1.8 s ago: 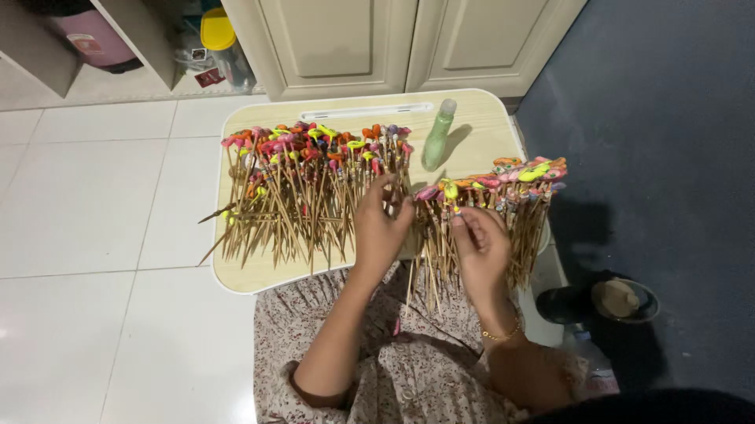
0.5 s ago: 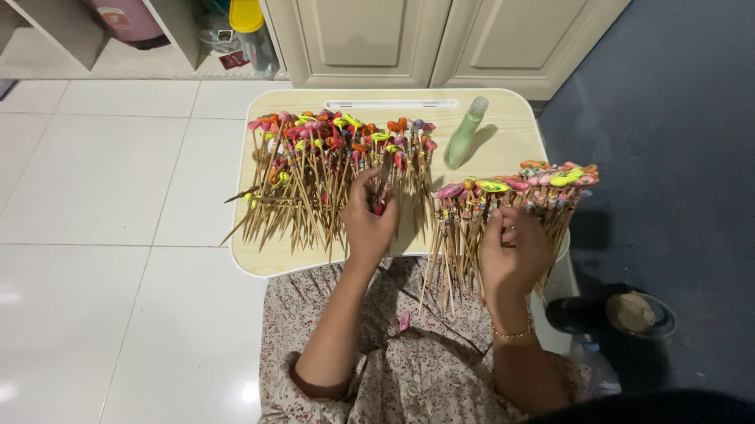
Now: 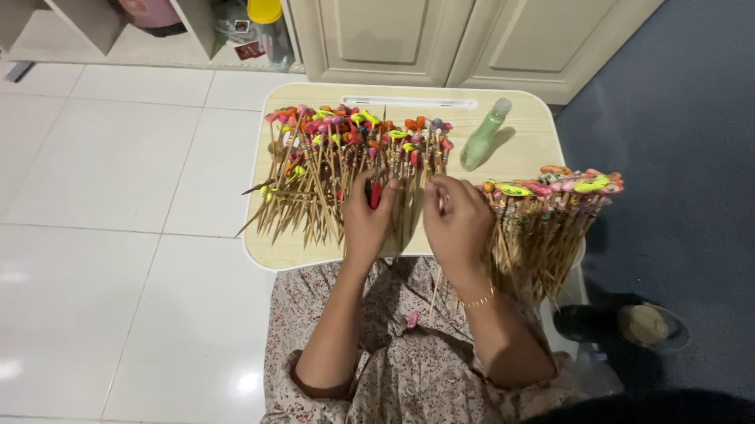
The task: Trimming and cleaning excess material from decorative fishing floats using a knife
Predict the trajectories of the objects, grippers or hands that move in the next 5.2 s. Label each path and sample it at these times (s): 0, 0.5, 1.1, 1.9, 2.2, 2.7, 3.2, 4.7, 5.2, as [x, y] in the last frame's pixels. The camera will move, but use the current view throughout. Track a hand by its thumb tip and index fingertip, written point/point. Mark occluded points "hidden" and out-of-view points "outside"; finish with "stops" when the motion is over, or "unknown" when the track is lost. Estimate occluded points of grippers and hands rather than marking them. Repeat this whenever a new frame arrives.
red-handled knife: [376, 179] [361, 180] [356, 180] [352, 154] [348, 154] [352, 156] [353, 158] [410, 209] [413, 213]
orange-headed fishing float: hidden [387, 126] [386, 126] [397, 154] [396, 161] [398, 161] [397, 164] [429, 184] [430, 190]
left hand: [396, 183]/[380, 174] [375, 182]/[372, 184] [374, 182]/[371, 179] [382, 161]/[351, 128] [382, 167]/[350, 129] [389, 169]/[355, 128] [382, 174]/[355, 134] [406, 214]/[416, 178] [405, 220]/[415, 187]
right hand: [428, 184]/[430, 181] [387, 178]/[391, 169] [395, 163]/[398, 152] [397, 198]/[397, 175] [401, 203]/[397, 183] [403, 201]/[402, 184] [404, 204]/[403, 187] [445, 209]/[427, 205] [447, 218]/[431, 225]

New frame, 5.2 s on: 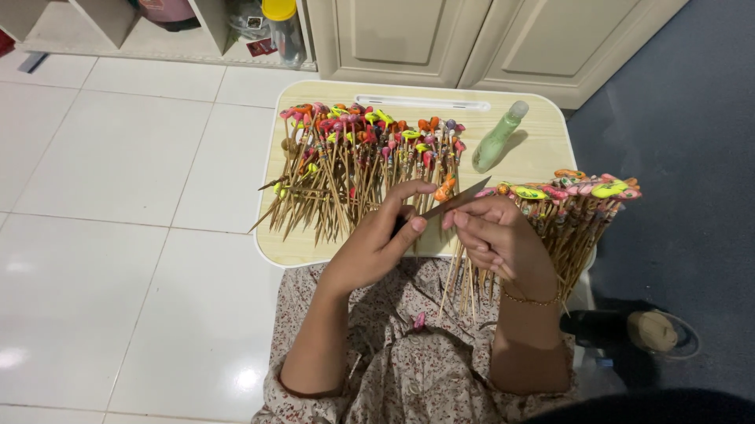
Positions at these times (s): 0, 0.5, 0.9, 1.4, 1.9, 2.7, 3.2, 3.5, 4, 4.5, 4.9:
orange-headed fishing float: [445, 191] [444, 198] [441, 196] [450, 192] [426, 206] [437, 191] [445, 190] [443, 189] [423, 211] stops
left hand: [422, 220]/[433, 187] [421, 223]/[434, 192] [418, 229]/[427, 194] [413, 225]/[436, 189] [416, 222]/[419, 193] [416, 219]/[433, 177] [414, 216]/[435, 180] [413, 221]/[433, 178] [427, 226]/[436, 192] [413, 232]/[433, 193] [424, 232]/[443, 200]
right hand: [461, 219]/[445, 226] [461, 226]/[448, 238] [455, 223]/[439, 230] [470, 213]/[450, 222] [428, 229]/[425, 220] [445, 217]/[436, 206] [455, 212]/[442, 204] [460, 216]/[438, 214] [442, 239]/[441, 221] [448, 227]/[432, 238] [440, 237]/[431, 228]

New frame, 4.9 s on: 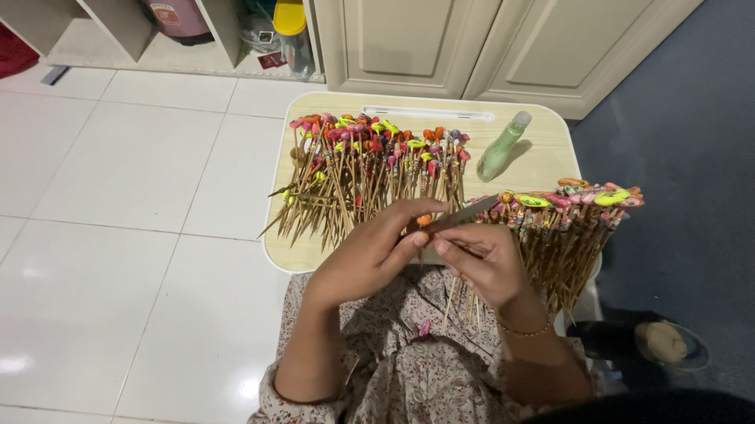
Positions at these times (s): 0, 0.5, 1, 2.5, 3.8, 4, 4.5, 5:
red-handled knife: [436, 225] [432, 226] [438, 219] [432, 238] [402, 198] [397, 197] stops
orange-headed fishing float: [425, 220] [425, 214] [424, 212] [447, 195] [443, 187] stops
left hand: [423, 235]/[441, 204] [418, 233]/[430, 168] [430, 225]/[439, 154] [439, 213]/[440, 203] [437, 206]/[437, 201] [432, 204]/[431, 198] [433, 194]/[431, 189] [433, 199]/[428, 195]
right hand: [440, 240]/[431, 232] [437, 241]/[427, 234] [426, 241]/[420, 232] [452, 235]/[448, 206] [445, 211]/[444, 199] [444, 210]/[444, 202] [444, 203]/[444, 230] [441, 206]/[446, 241]

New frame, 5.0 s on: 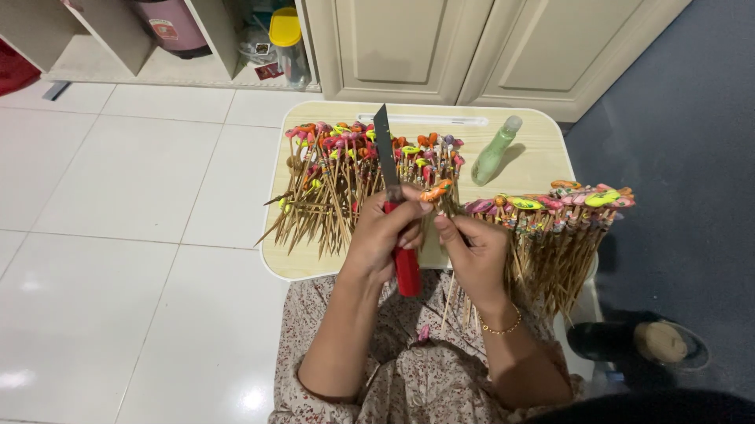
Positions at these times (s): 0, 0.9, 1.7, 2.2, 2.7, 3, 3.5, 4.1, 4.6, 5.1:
red-handled knife: [395, 199] [401, 202] [396, 202] [400, 206] [398, 201] [402, 198] [433, 212] [417, 201] [455, 209] [439, 205]
orange-headed fishing float: [435, 194] [436, 190] [434, 192] [431, 198] [429, 200] [431, 188] [434, 178] [507, 174] [529, 198] [538, 200]
left hand: [428, 206]/[424, 202] [436, 203]/[431, 199] [428, 207]/[428, 200] [426, 215]/[424, 207] [423, 214]/[424, 206] [425, 201]/[426, 198] [437, 217]/[428, 203] [438, 203]/[428, 177] [478, 210]/[469, 187] [460, 203]/[451, 182]
right hand: [436, 212]/[442, 247] [439, 212]/[441, 249] [447, 215]/[443, 254] [449, 217]/[450, 258] [447, 218]/[448, 256] [449, 210]/[447, 251] [445, 208]/[449, 239] [503, 215]/[494, 214] [529, 238]/[533, 232] [552, 236]/[563, 232]

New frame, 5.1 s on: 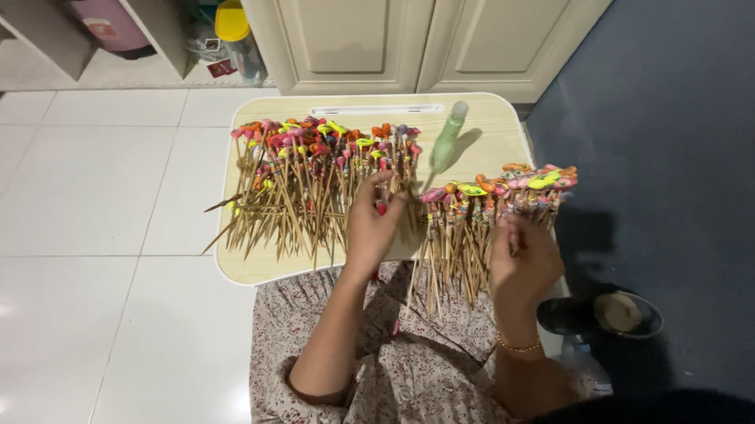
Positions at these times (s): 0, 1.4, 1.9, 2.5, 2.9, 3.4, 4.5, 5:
red-handled knife: [385, 200] [291, 207] [282, 205] [336, 228] [355, 248] [349, 250] [362, 254] [351, 270]
yellow-headed fishing float: [365, 144] [365, 158] [336, 144] [377, 200] [371, 223] [367, 226] [357, 246] [380, 257]
left hand: [404, 196]/[395, 176] [310, 202]/[298, 185] [296, 197]/[298, 181] [327, 232]/[340, 202] [346, 257]/[353, 220] [340, 260]/[345, 224] [357, 264]/[361, 224] [342, 282]/[364, 243]
right hand: [498, 222]/[507, 218] [352, 178]/[357, 178] [355, 174]/[336, 172] [398, 218]/[376, 223] [396, 244]/[380, 256] [392, 247]/[381, 263] [373, 269]/[367, 283] [410, 259]/[410, 295]

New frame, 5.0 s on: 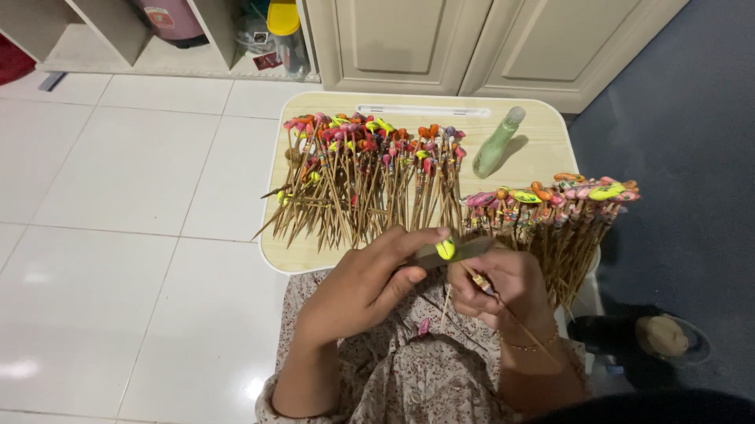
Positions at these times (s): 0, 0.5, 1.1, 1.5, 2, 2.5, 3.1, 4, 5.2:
red-handled knife: [429, 258] [438, 252] [439, 258] [442, 238] [422, 223] [425, 227] [432, 240] [394, 211] [394, 203]
yellow-headed fishing float: [446, 250] [429, 246] [436, 243] [431, 228] [437, 202] [443, 191] [452, 201] [436, 199] [460, 164]
left hand: [420, 268]/[444, 233] [433, 263]/[433, 228] [431, 266]/[436, 218] [437, 245]/[435, 184] [413, 223]/[412, 181] [438, 220]/[434, 204] [438, 221]/[442, 211] [426, 214]/[427, 209] [412, 193]/[415, 180]
right hand: [472, 256]/[470, 291] [450, 263]/[444, 290] [449, 269]/[438, 271] [440, 267]/[435, 272] [451, 231]/[438, 237] [450, 228]/[443, 255] [447, 241]/[442, 266] [438, 222]/[426, 221] [463, 199]/[463, 203]

